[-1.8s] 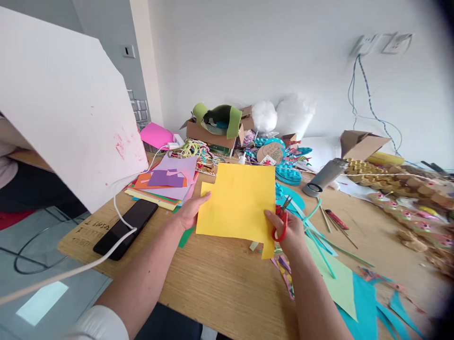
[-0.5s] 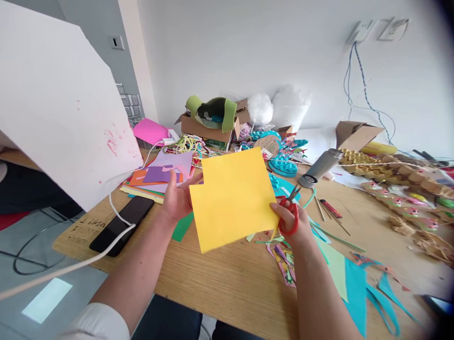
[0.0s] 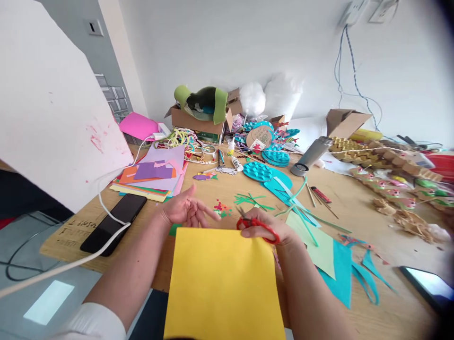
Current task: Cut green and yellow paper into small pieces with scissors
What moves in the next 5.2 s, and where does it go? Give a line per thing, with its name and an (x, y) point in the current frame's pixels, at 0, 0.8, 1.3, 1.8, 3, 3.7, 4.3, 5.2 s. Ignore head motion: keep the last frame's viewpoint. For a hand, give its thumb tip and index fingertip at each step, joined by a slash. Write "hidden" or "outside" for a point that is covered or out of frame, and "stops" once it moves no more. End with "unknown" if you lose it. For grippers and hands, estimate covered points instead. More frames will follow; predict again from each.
yellow paper sheet: (224, 285) (226, 198) (223, 190) (223, 191) (219, 184) (210, 172) (209, 173) (206, 171)
red-handled scissors: (254, 225) (285, 192) (271, 197) (271, 196) (276, 193) (260, 202) stops
left hand: (200, 188)/(216, 223) (202, 189)/(207, 187) (203, 185)/(205, 180) (187, 170)/(201, 171) (203, 184)/(204, 175) (195, 178)/(197, 171) stops
right hand: (242, 234)/(248, 237) (278, 180)/(266, 191) (256, 190)/(261, 198) (256, 189)/(258, 196) (265, 184)/(261, 192) (250, 189)/(248, 206) (254, 188)/(248, 205) (254, 188)/(244, 202)

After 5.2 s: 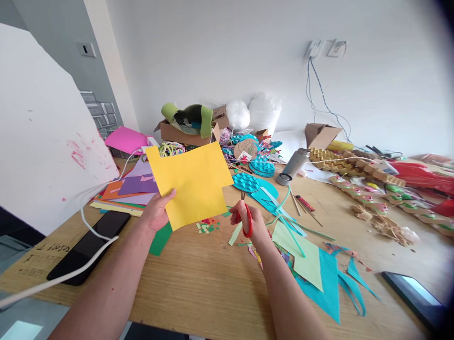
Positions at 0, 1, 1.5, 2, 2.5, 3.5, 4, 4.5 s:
yellow paper sheet: (192, 184) (196, 188) (196, 190) (197, 188) (197, 189) (197, 188) (198, 191) (198, 192)
right hand: (238, 200)/(231, 215) (234, 203)/(231, 221) (233, 204)/(232, 224) (232, 204)/(231, 222) (232, 204)/(232, 222) stops

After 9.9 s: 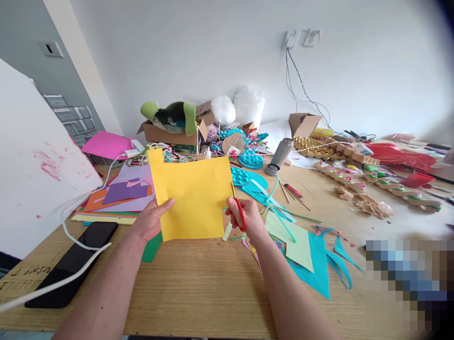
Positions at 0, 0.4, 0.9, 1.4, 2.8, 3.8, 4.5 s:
right hand: (225, 197)/(227, 217) (226, 197)/(228, 216) (225, 197)/(229, 216) (227, 196)/(229, 215) (235, 191)/(233, 208) (228, 197)/(232, 218) (230, 195)/(234, 220)

